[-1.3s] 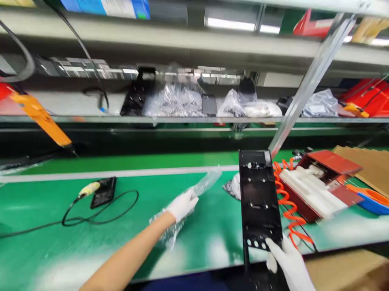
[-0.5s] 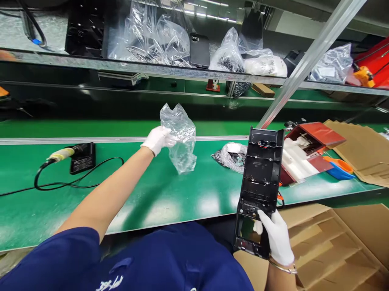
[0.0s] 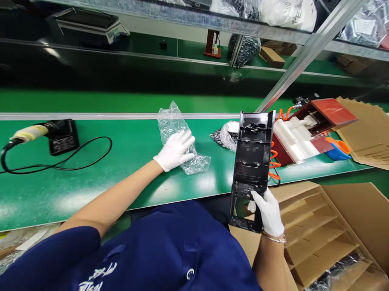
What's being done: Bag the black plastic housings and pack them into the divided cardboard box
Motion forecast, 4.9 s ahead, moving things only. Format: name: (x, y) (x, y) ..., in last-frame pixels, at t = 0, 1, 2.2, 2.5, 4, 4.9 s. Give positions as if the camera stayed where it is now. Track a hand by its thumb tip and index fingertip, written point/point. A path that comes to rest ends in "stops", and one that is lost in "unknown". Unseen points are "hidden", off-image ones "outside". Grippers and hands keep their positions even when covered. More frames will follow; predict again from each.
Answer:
black plastic housing: (252, 170) (206, 175) (202, 175) (198, 176) (187, 170) (146, 143)
empty clear plastic bag: (181, 139) (179, 129) stops
left hand: (190, 153)/(190, 139) (164, 145)/(163, 160) (155, 144)/(156, 165) unknown
right hand: (252, 190)/(251, 188) (244, 193)/(240, 188) (249, 193)/(244, 188) (246, 192)/(241, 189) (241, 188)/(234, 189) (210, 162)/(213, 155)

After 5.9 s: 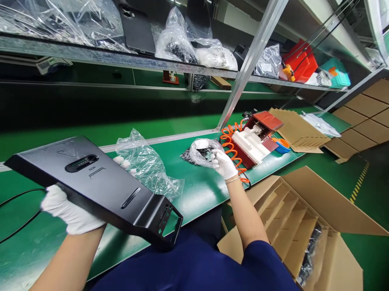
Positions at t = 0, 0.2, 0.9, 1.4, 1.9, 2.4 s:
black plastic housing: (100, 188) (119, 192) (152, 197) (151, 200) (137, 199) (200, 167)
small black button insert: (213, 155) (203, 154) (129, 153) (129, 160) (112, 156) (187, 142)
left hand: (55, 183)/(90, 153) (72, 178)/(118, 152) (118, 161)/(135, 156) (119, 166)/(140, 161) (89, 169)/(135, 153) (185, 157)/(193, 150)
right hand: (214, 154)/(212, 152) (202, 153)/(201, 153) (130, 149)/(130, 140) (119, 150)/(123, 145) (193, 189)/(188, 184) (235, 194)/(227, 192)

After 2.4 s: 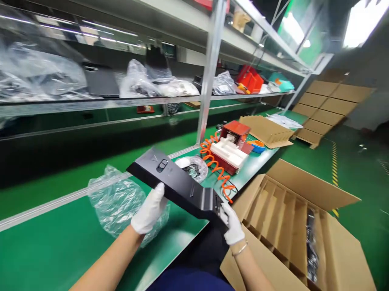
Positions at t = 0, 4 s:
black plastic housing: (179, 186) (240, 158)
left hand: (159, 179)/(169, 171) (177, 217)/(182, 213)
right hand: (220, 202)/(214, 203) (249, 133)/(243, 129)

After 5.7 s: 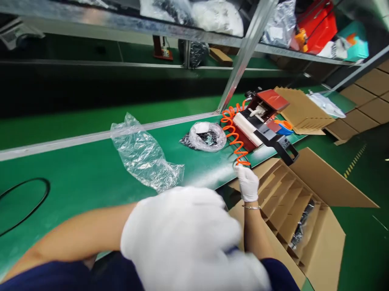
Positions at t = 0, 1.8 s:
black plastic housing: (267, 136) (115, 110)
left hand: (197, 210)/(206, 205) (134, 144)/(129, 147)
right hand: (242, 167)/(238, 168) (155, 170)/(165, 143)

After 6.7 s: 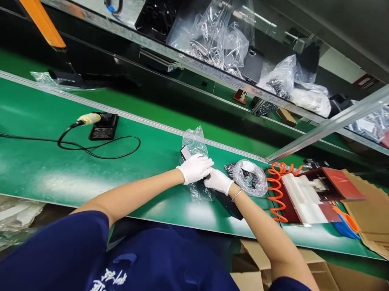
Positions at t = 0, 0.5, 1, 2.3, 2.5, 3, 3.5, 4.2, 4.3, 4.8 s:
black plastic housing: (216, 188) (215, 186) (214, 184) (215, 182) stops
left hand: (214, 171)/(216, 167) (210, 154)/(214, 148) (210, 143)/(211, 134) (214, 144)/(216, 134) (215, 145)/(218, 136) (213, 142)/(212, 130) (215, 141)/(215, 131) (214, 140)/(212, 129) (220, 148)/(222, 137) (213, 138)/(214, 126)
right hand: (207, 179)/(202, 178) (206, 178)/(205, 174) (206, 178)/(207, 175) stops

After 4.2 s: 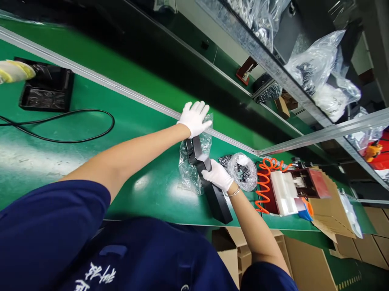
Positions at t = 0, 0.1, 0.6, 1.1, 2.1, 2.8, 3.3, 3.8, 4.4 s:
black plastic housing: (208, 176) (209, 178) (209, 177) (209, 175) (210, 175) (209, 180) (209, 174) (209, 178) (214, 185)
left hand: (214, 131)/(213, 116) (221, 142)/(223, 129) (215, 131)/(217, 115) (224, 145)/(227, 131) (219, 141)/(220, 125) (220, 140)/(221, 125) (217, 134)/(217, 120) (194, 113)/(190, 100) (201, 148)/(202, 153)
right hand: (202, 172)/(205, 169) (202, 172)/(205, 169) (202, 173)/(204, 170) (202, 173)/(204, 169) (202, 172)/(204, 169) (203, 173)/(206, 170) (203, 173)/(205, 170) (205, 178)/(209, 176) (214, 194)/(216, 185)

